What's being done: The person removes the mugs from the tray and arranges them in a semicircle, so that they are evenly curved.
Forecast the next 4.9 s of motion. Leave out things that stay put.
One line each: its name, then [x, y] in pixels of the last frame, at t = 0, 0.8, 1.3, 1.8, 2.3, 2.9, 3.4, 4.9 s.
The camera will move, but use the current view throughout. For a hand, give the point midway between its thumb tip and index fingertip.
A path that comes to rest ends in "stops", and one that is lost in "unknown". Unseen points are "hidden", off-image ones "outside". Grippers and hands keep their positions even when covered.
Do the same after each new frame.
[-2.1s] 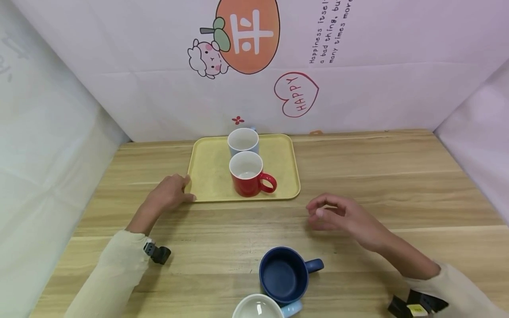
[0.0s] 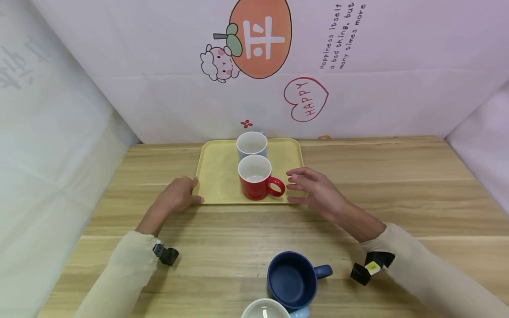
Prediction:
red mug with white interior: [255, 177] [255, 177] [255, 177] [255, 176] [255, 176] [255, 176] [255, 175] [263, 184]
right hand: [295, 176] [286, 178] [283, 180] [281, 180] [280, 182] [279, 182] [281, 183] [292, 192]

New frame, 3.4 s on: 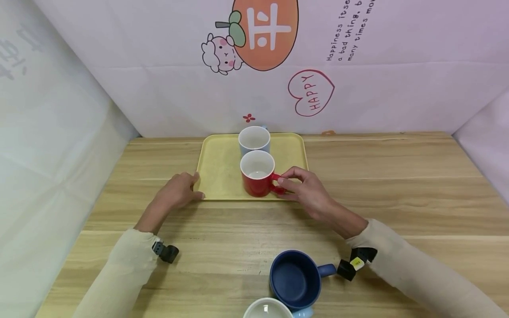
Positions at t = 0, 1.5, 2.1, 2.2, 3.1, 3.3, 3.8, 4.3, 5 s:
red mug with white interior: [258, 172] [266, 181] [273, 192] [275, 193] [281, 211] [281, 214] [285, 220] [286, 226] [287, 228]
right hand: [284, 180] [296, 189] [306, 200] [307, 202] [319, 216] [319, 219] [323, 223] [323, 226] [322, 228]

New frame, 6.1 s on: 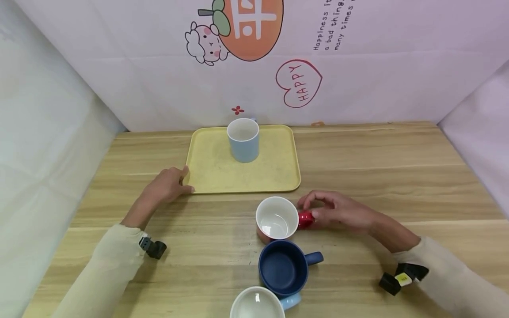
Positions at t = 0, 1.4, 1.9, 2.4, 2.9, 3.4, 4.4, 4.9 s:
right hand: [313, 212] [300, 161] [296, 142] [290, 134] [280, 127] [274, 119] [258, 117] [260, 122]

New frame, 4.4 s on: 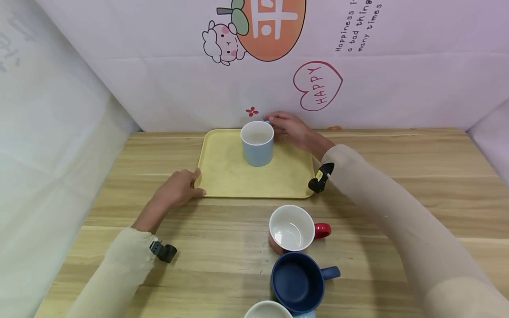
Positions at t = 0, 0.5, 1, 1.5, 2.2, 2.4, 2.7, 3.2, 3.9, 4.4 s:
light blue mug with white interior: [258, 143] [258, 143] [260, 145] [261, 147] [263, 148] [262, 149] [261, 150] [264, 150] [269, 152] [265, 163]
right hand: [273, 119] [275, 124] [280, 129] [283, 133] [287, 138] [288, 140] [288, 140] [291, 141] [297, 142] [295, 151]

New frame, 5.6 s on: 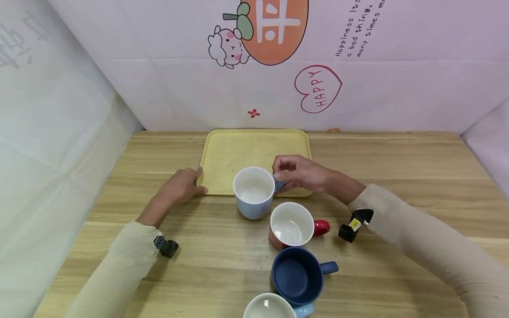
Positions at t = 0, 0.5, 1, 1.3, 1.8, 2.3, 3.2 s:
light blue mug with white interior: [254, 193] [254, 200] [256, 204] stops
right hand: [280, 176] [279, 183] [281, 186] [281, 186] [281, 189] stops

